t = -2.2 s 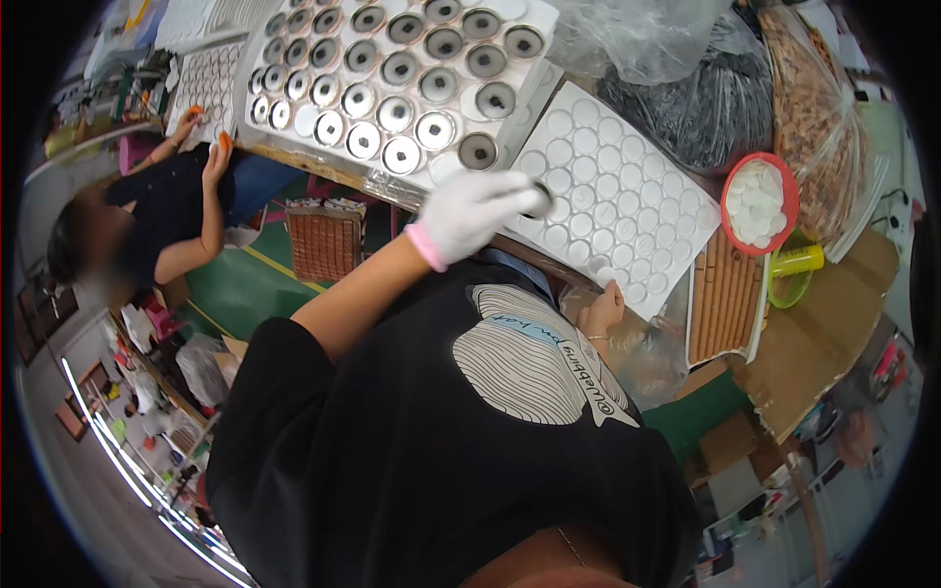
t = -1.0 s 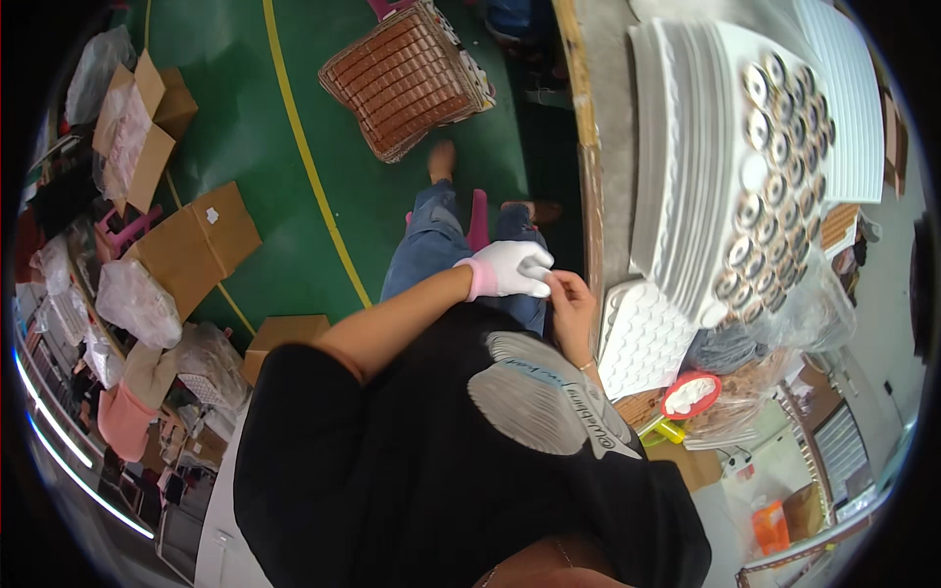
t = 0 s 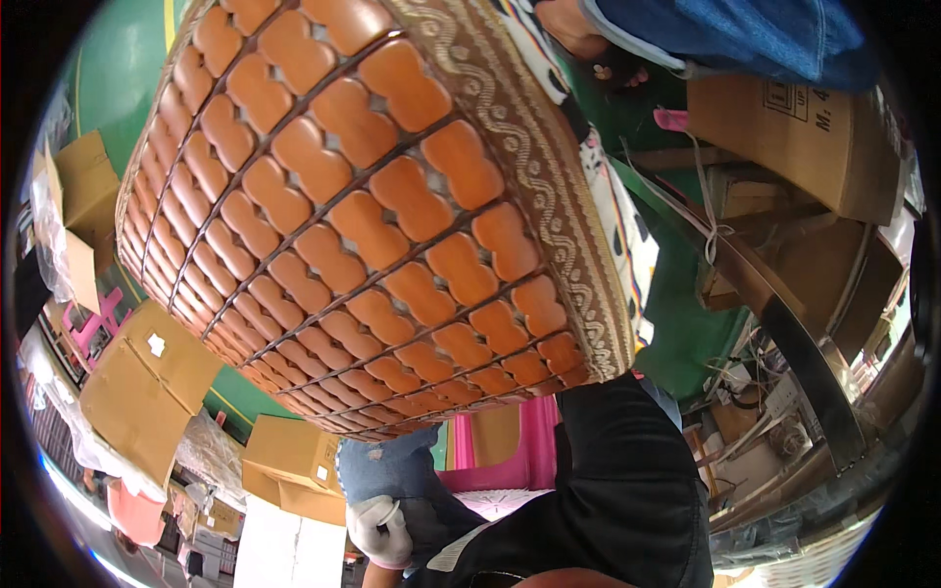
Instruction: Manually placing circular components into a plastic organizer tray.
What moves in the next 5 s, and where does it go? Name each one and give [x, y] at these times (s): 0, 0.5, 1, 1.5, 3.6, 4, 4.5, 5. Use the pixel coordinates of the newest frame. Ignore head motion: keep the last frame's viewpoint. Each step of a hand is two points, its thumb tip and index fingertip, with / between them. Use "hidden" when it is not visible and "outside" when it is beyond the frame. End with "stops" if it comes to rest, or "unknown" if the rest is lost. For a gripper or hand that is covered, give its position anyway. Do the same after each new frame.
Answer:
round metal cap: hidden hidden [535, 437] hidden outside [806, 586] hidden hidden
left hand: [395, 508]/[390, 509] [396, 508]/[391, 509] [439, 523]/[437, 501] unknown
right hand: [481, 226]/[486, 223] [480, 251]/[487, 251] [525, 475]/[539, 450] unknown

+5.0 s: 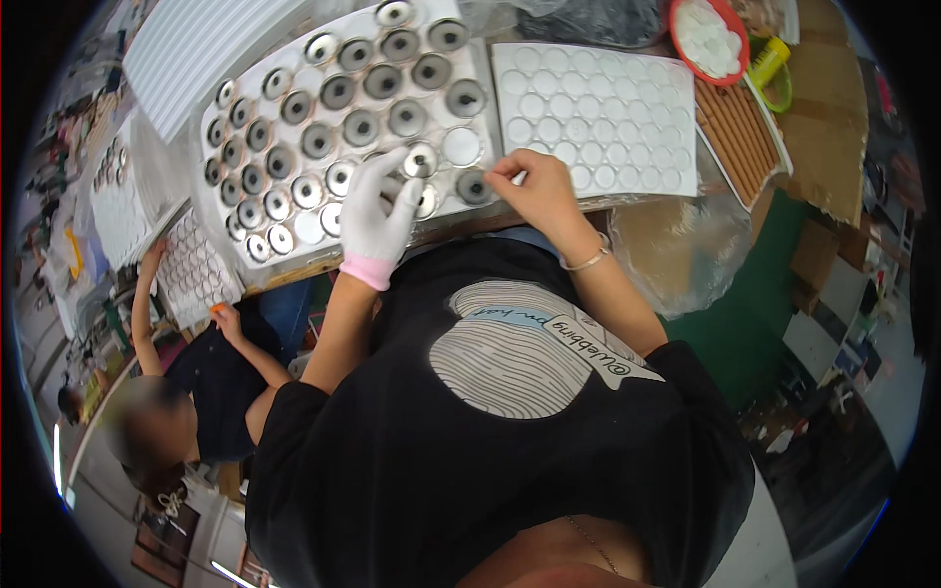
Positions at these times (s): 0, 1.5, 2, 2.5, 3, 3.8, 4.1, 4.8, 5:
white plastic organizer tray: [595, 121] [585, 122] [588, 124] [576, 127] [612, 115] [608, 121] [602, 118] [611, 118] [599, 124]
handful of white round liners: hidden hidden hidden hidden hidden [698, 32] [652, 155] [628, 197] [624, 211]
left hand: [419, 189]/[405, 158] [498, 172]/[464, 159] [505, 179]/[466, 167] [543, 189]/[500, 152] [579, 168]/[551, 142] [628, 154]/[614, 134] [614, 130]/[644, 138] [633, 187]/[653, 190] [614, 196]/[641, 194]
right hand: [489, 179]/[499, 177] [659, 133]/[677, 122] [663, 130]/[680, 116] [671, 75]/[683, 63] [662, 18]/[674, 16] [709, 34]/[708, 31] [665, 157]/[654, 145] [645, 186]/[637, 176] [673, 172]/[661, 192]

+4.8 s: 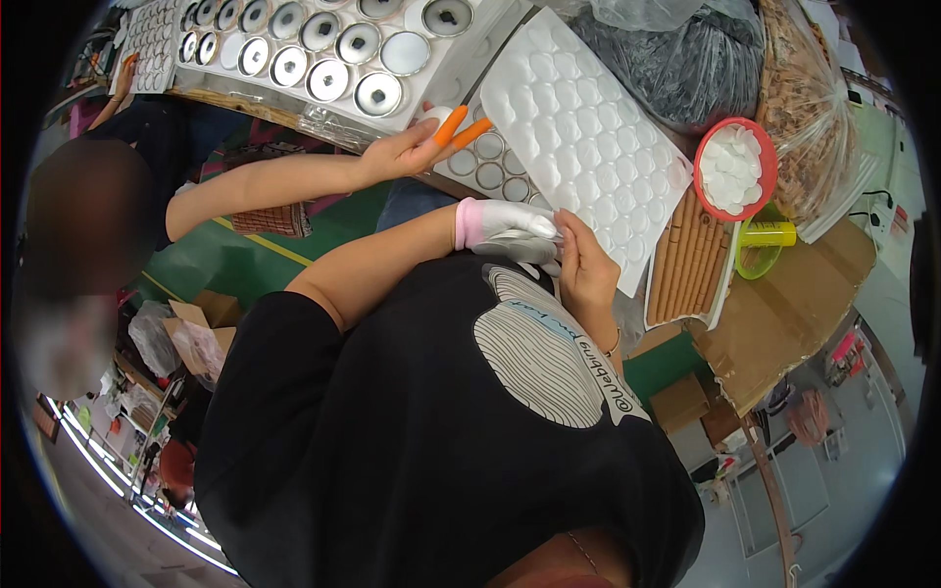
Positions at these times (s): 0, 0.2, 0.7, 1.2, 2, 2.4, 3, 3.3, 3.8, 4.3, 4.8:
white plastic organizer tray: [585, 147] [571, 147] [688, 125] [665, 167] [665, 167] [665, 167] [675, 125] [670, 121] [670, 121] [624, 180] [602, 197]
handful of white round liners: [541, 229] [525, 237] hidden hidden hidden [449, 236] [431, 214] [431, 196] [515, 169] [449, 212] [457, 212]
left hand: [553, 223]/[572, 242] [525, 215]/[556, 236] [506, 303]/[532, 290] [509, 291]/[527, 287] [498, 258]/[512, 259] [477, 208]/[499, 220] [439, 168]/[468, 188] [446, 147]/[472, 165] [546, 116]/[567, 138] [472, 158]/[495, 183] [466, 131]/[493, 151]
right hand: [565, 231]/[566, 217] [604, 242]/[578, 250] [731, 228]/[710, 210] [571, 202]/[575, 181] [533, 208]/[551, 184] [611, 184]/[618, 161] [755, 194]/[766, 202] [678, 226]/[695, 226] [560, 202]/[589, 203] [578, 249]/[560, 236] [617, 284]/[616, 242]

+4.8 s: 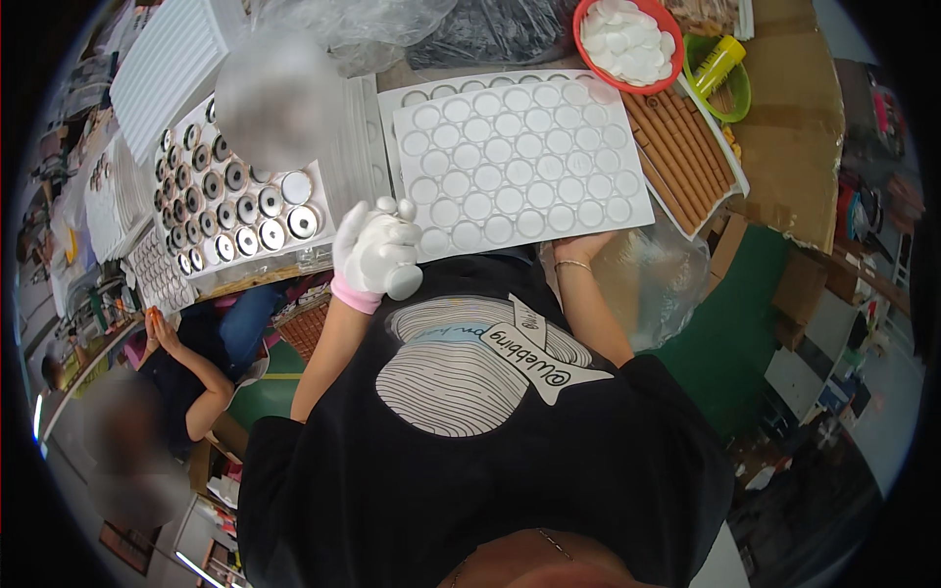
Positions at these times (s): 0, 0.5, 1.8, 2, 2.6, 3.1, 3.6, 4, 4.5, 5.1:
white plastic organizer tray: [522, 165] [503, 153] [495, 149] stops
handful of white round liners: [394, 262] [426, 252] [293, 250] [247, 275] [342, 244] [349, 244] [330, 279] [277, 258] [271, 200] [252, 170]
white round liner: hidden hidden [307, 201] [351, 171] [390, 239] [386, 232] [359, 272] [285, 237] [287, 129] [315, 89]
left hand: [361, 206]/[383, 205] [404, 216]/[447, 222] [281, 232]/[308, 212] [244, 267]/[256, 257] [358, 241]/[342, 232] [361, 236]/[345, 229] [323, 283]/[339, 263] [257, 257]/[291, 225] [258, 205]/[279, 185] [243, 170]/[262, 156]
right hand: [624, 222]/[599, 188] [575, 211]/[569, 218] [311, 201]/[318, 201] [344, 166]/[351, 164] [389, 237]/[398, 228] [390, 231]/[404, 228] [360, 274]/[365, 273] [288, 249]/[295, 242] [290, 128]/[300, 126] [313, 85]/[328, 73]

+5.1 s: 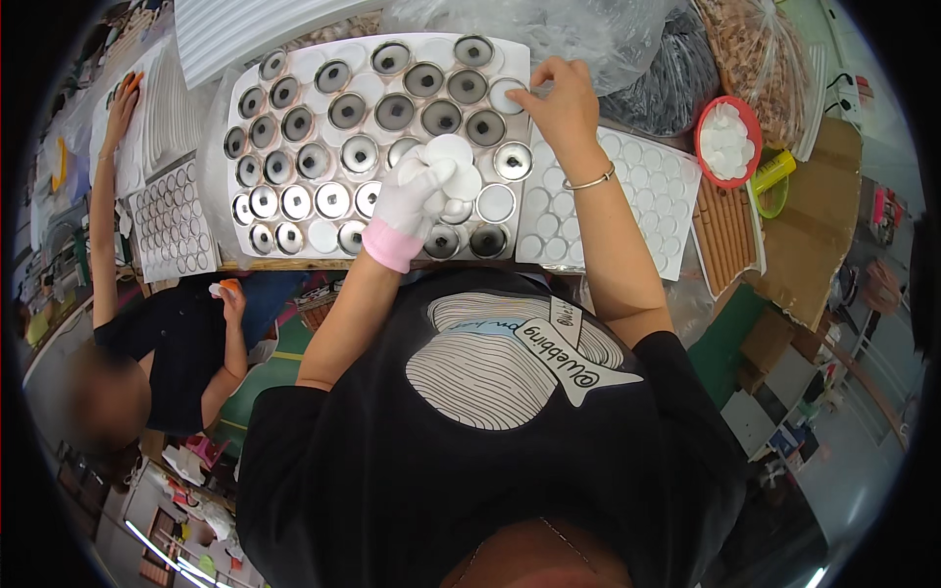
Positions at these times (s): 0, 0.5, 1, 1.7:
handful of white round liners: [451, 166] [453, 134] [423, 130] [433, 156]
white round liner: hidden [461, 128] [475, 62] [472, 58]
left hand: [449, 164]/[461, 152] [455, 139]/[451, 127] [421, 131]/[420, 121] [425, 154]/[422, 136]
right hand: [513, 92]/[533, 88] [474, 122]/[486, 119] [480, 54]/[498, 49] [490, 84]/[504, 85]

